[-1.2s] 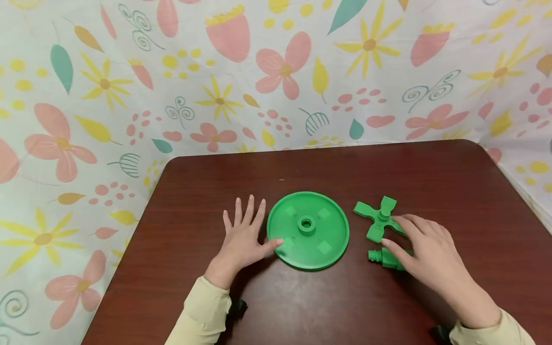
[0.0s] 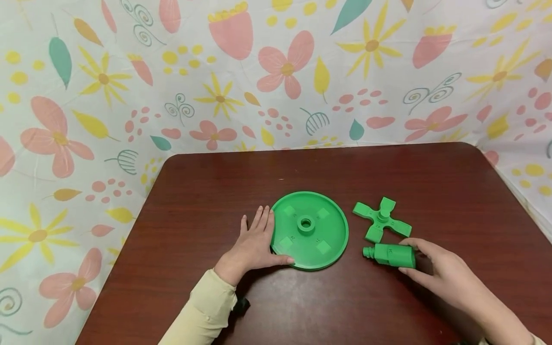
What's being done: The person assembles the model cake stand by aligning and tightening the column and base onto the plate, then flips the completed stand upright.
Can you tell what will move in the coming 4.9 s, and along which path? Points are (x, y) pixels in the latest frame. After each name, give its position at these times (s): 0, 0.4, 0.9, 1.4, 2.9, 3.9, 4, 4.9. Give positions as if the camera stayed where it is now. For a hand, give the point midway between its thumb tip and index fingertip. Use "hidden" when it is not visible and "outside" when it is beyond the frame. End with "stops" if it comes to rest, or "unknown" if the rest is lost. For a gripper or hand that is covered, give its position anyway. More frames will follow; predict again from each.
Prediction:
green threaded column: (392, 255) (370, 237) (317, 215) (309, 214) (302, 219) stops
right hand: (408, 258) (385, 236) (334, 211) (320, 208) (310, 208) (310, 209) (310, 206) (309, 211)

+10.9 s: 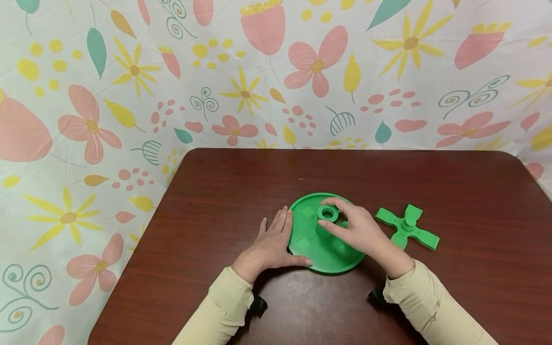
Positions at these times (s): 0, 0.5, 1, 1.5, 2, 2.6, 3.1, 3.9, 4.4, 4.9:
right hand: (329, 213) (331, 214) (329, 210) (329, 214) (330, 214) (328, 209) (328, 215) (329, 216) (361, 217) (436, 234)

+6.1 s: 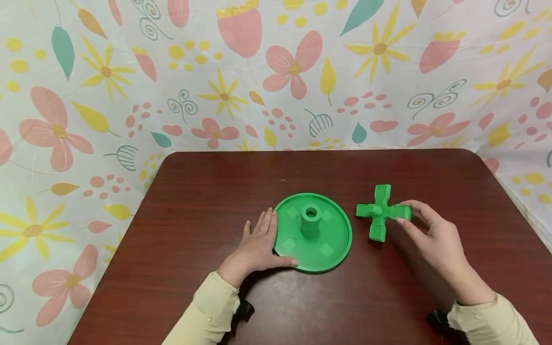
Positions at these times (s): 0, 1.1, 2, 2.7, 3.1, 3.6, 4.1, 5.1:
green cross-shaped base: (380, 212) (323, 208) (309, 207) stops
right hand: (408, 213) (333, 203) (300, 227) (334, 191) (344, 201) (342, 225) (329, 232) (348, 205)

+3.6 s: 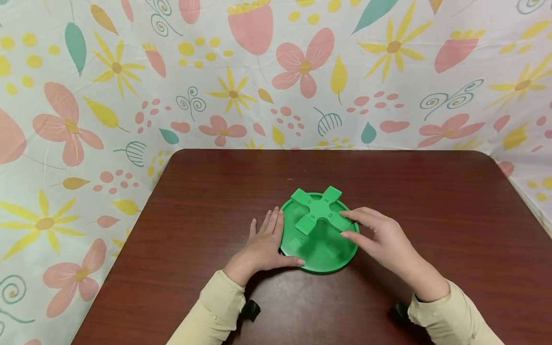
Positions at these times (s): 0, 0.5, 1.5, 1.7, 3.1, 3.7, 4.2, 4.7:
right hand: (350, 226) (338, 233) (357, 206) (357, 216) (360, 208) (358, 209) (355, 225) (339, 236)

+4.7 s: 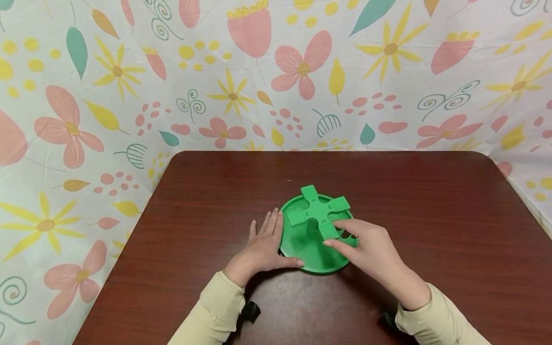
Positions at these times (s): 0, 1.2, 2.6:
right hand: (338, 236) (357, 209) unknown

